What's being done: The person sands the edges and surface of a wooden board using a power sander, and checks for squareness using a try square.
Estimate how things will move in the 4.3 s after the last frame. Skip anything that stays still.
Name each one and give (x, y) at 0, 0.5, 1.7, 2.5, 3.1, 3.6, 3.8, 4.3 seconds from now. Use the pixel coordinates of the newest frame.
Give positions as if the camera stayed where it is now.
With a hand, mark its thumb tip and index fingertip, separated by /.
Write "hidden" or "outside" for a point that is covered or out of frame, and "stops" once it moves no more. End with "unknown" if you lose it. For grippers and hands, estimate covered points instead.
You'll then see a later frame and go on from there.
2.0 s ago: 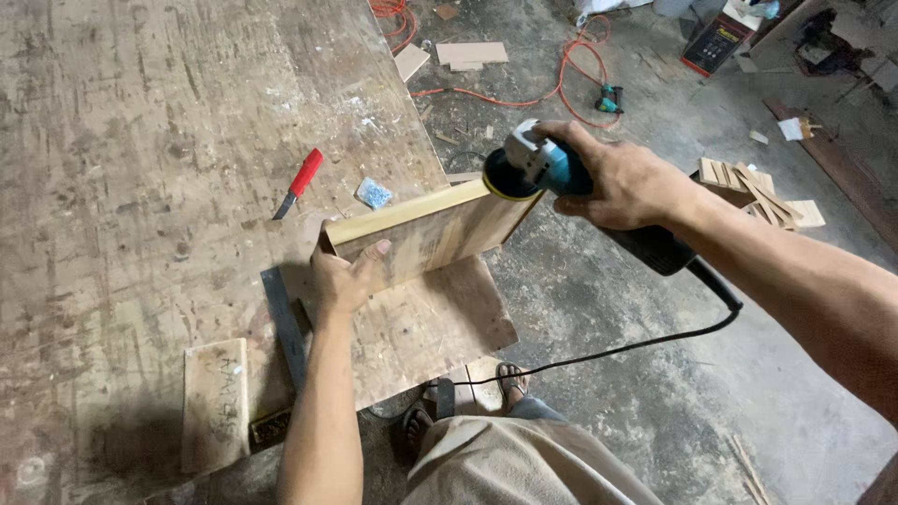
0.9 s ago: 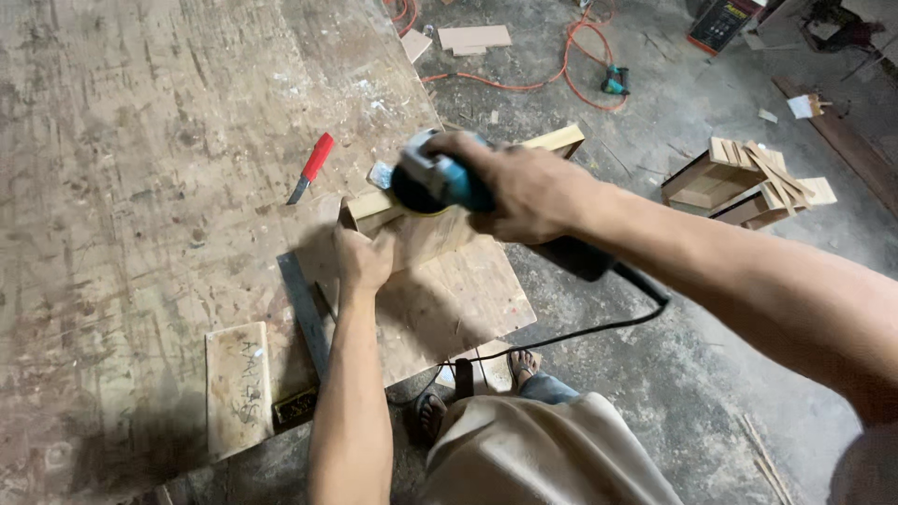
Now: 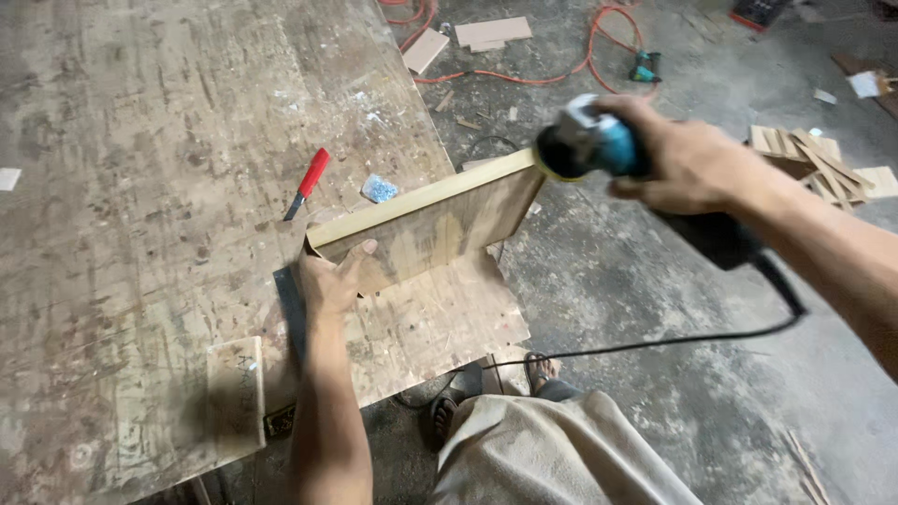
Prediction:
square wooden board: (428, 224) (471, 192) (496, 198) stops
teal power sander with yellow disc: (643, 171) (693, 246) (563, 245) (627, 187) (639, 187) (593, 232) (577, 242) (577, 238)
left hand: (372, 237)/(336, 215) (494, 205)/(474, 118) (510, 185)/(483, 169) (511, 179)/(488, 163) (510, 182)/(488, 164) stops
right hand: (614, 192)/(596, 108) (682, 234)/(701, 205) (548, 234)/(549, 207) (621, 178)/(606, 133) (635, 173)/(613, 131) (580, 228)/(575, 191) (565, 236)/(562, 202) (570, 231)/(564, 199)

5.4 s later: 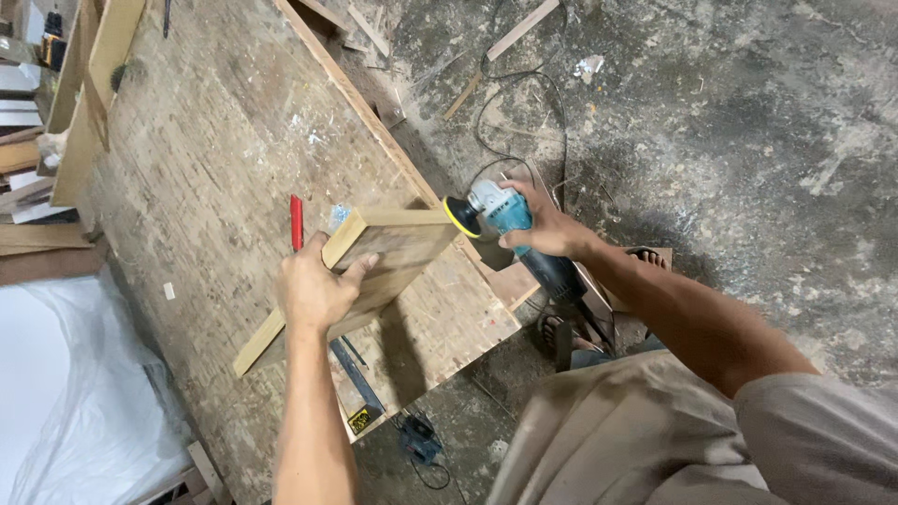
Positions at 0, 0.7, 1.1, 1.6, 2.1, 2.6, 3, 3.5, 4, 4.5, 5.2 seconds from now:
square wooden board: (365, 285) (359, 275) (313, 307) (327, 333) (313, 362) (348, 307) (354, 304) (348, 306) (351, 301) (344, 301) (355, 303)
teal power sander with yellow disc: (522, 231) (662, 223) (752, 228) (702, 273) (637, 252) (559, 250) (536, 251) (531, 253) (502, 254) (457, 263) (514, 259)
left hand: (368, 260)/(335, 259) (323, 307)/(294, 298) (275, 363)/(241, 352) (295, 394)/(268, 373) (305, 362)/(299, 343) (332, 325)/(295, 317) (333, 319)/(292, 317) (337, 319)/(292, 320) stops
right hand: (497, 241)/(496, 184) (630, 224)/(639, 187) (741, 206)/(757, 190) (688, 254)/(705, 226) (620, 240)/(642, 208) (526, 260)/(538, 202) (508, 256)/(517, 204) (505, 255)/(512, 201) (470, 260)/(469, 186) (416, 289)/(408, 186) (484, 275)/(481, 203)

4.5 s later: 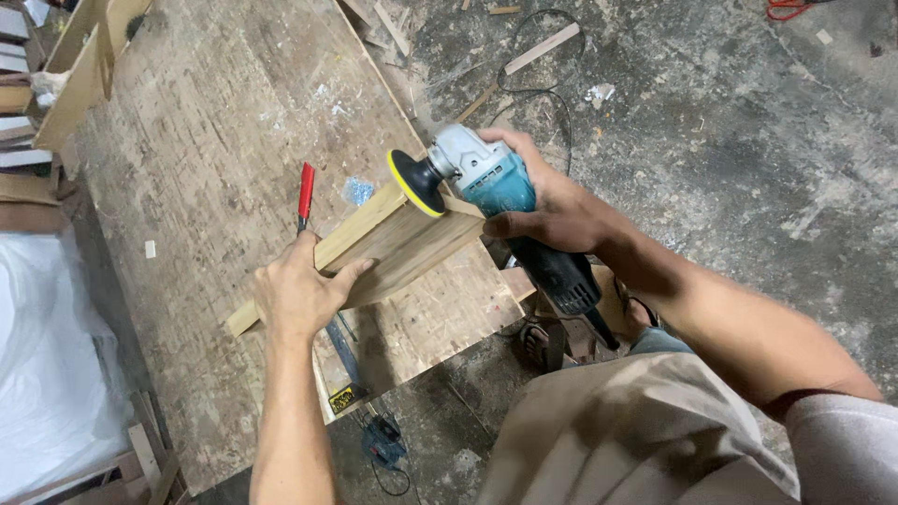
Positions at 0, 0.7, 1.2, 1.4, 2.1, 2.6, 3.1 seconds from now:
square wooden board: (372, 252) (381, 257) (388, 259) (387, 261) (414, 318) (345, 341) (332, 291)
teal power sander with yellow disc: (512, 210) (545, 234) (554, 249) (560, 248) (761, 229) (843, 223) (803, 154)
left hand: (365, 265)/(318, 258) (366, 267)/(321, 262) (364, 274)/(319, 271) (364, 281)/(320, 277) (365, 362)/(349, 368) (360, 416)/(338, 381) (349, 362)/(345, 368)
right hand: (472, 228)/(473, 132) (516, 244)/(520, 176) (534, 249)/(537, 196) (540, 254)/(553, 207) (805, 206)/(749, 200) (878, 192)/(816, 196) (834, 131)/(767, 143)

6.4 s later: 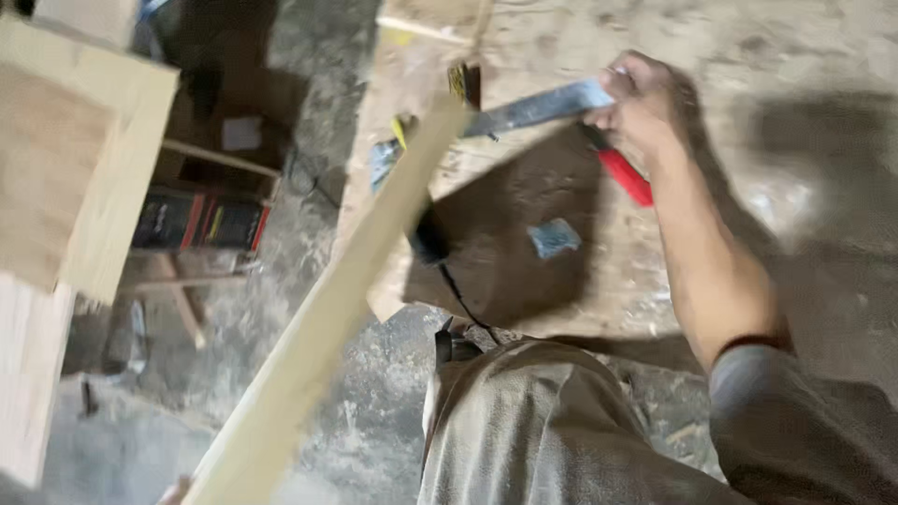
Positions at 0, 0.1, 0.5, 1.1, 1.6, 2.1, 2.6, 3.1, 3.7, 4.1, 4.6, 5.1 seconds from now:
square wooden board: hidden (394, 314) (709, 283) (717, 299) (663, 273) (677, 274) (753, 330) (751, 331) (815, 356) (812, 341) (808, 342) (806, 347)
steel try square with yellow and black handle: (519, 112) (611, 143) (838, 330) (822, 353) (806, 365) (778, 504) outside outside (786, 451) (803, 440) (813, 422) (797, 421)
right hand: (601, 78)/(607, 89) (703, 120)/(704, 130) (874, 434)/(874, 444) (880, 409)/outside (879, 362)/outside outside outside outside outside outside outside (796, 500)/(801, 502)

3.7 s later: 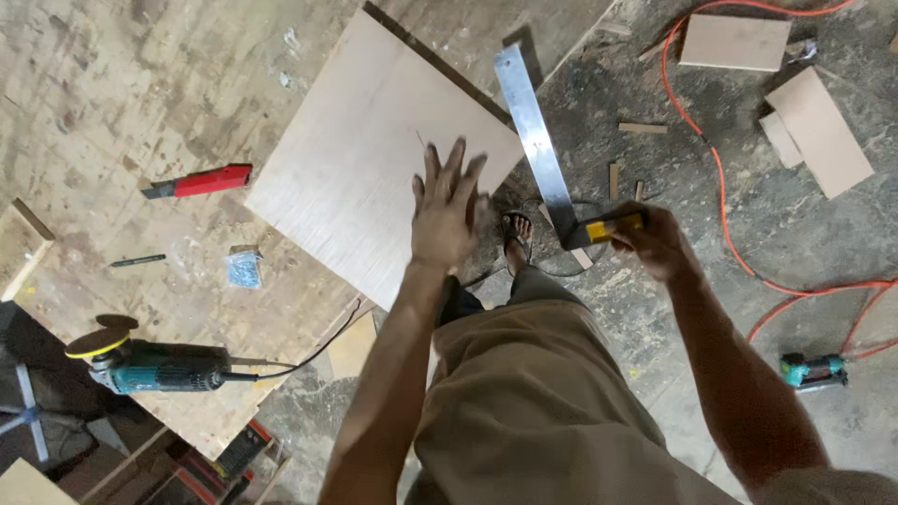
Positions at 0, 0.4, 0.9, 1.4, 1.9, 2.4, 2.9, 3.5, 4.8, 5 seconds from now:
steel try square with yellow and black handle: (547, 175) (546, 155) (529, 139) (525, 151) (506, 159) (533, 168) (506, 175) (463, 201) (483, 199) (483, 198)
left hand: (486, 199)/(481, 155) (507, 158)/(520, 83) (492, 163)/(514, 84) (498, 160)/(514, 93) (458, 173)/(464, 93) (375, 238)/(314, 218) (365, 266)/(318, 261) (362, 265)/(323, 262) (440, 189)/(450, 124) (445, 190)/(456, 129)
right hand: (604, 225)/(606, 218) (621, 193)/(623, 189) (591, 189)/(600, 189) (570, 207)/(577, 202) (556, 215)/(562, 213) (593, 224)/(595, 220) (553, 227)/(563, 221) (531, 236)/(537, 234) (561, 239)/(560, 223) (550, 244)/(550, 232)

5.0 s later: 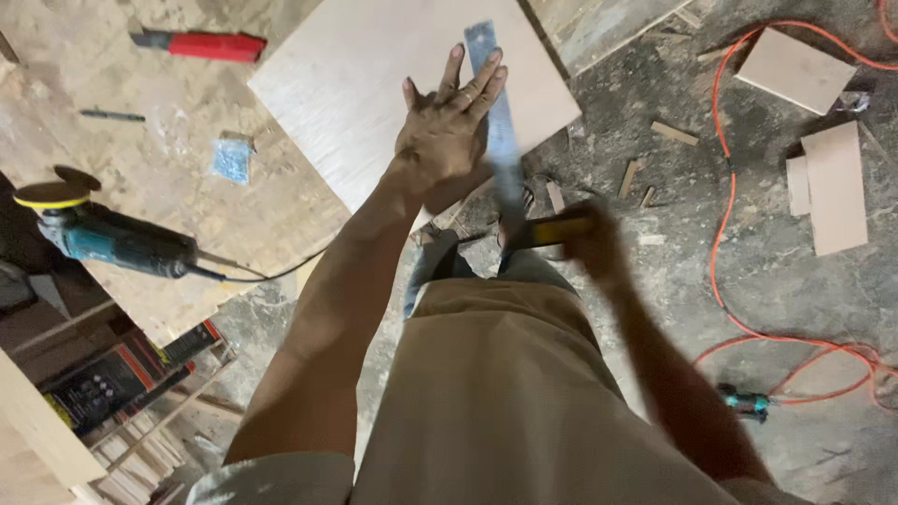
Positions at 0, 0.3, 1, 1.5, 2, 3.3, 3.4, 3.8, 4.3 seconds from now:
square wooden board: (407, 87) (414, 87) (411, 109) (406, 98) (399, 109) (413, 89) stops
steel try square with yellow and black handle: (505, 161) (522, 167) (471, 182) (452, 189) (430, 199) (447, 159) (433, 160) (435, 157) (446, 139)
left hand: (471, 140)/(506, 75) (451, 120)/(506, 82) (418, 193)/(488, 115) (409, 184)/(472, 125) (407, 197)/(463, 145) (377, 249)/(376, 253) (374, 235)/(377, 244) (385, 236)/(382, 242) (368, 237)/(374, 236)
right hand: (561, 229)/(564, 217) (580, 231)/(591, 218) (504, 258)/(502, 264) (460, 283)/(487, 268) (439, 291)/(444, 284) (529, 206)/(534, 209) (519, 204)/(524, 209) (522, 194)/(524, 201) (535, 204)/(535, 204)

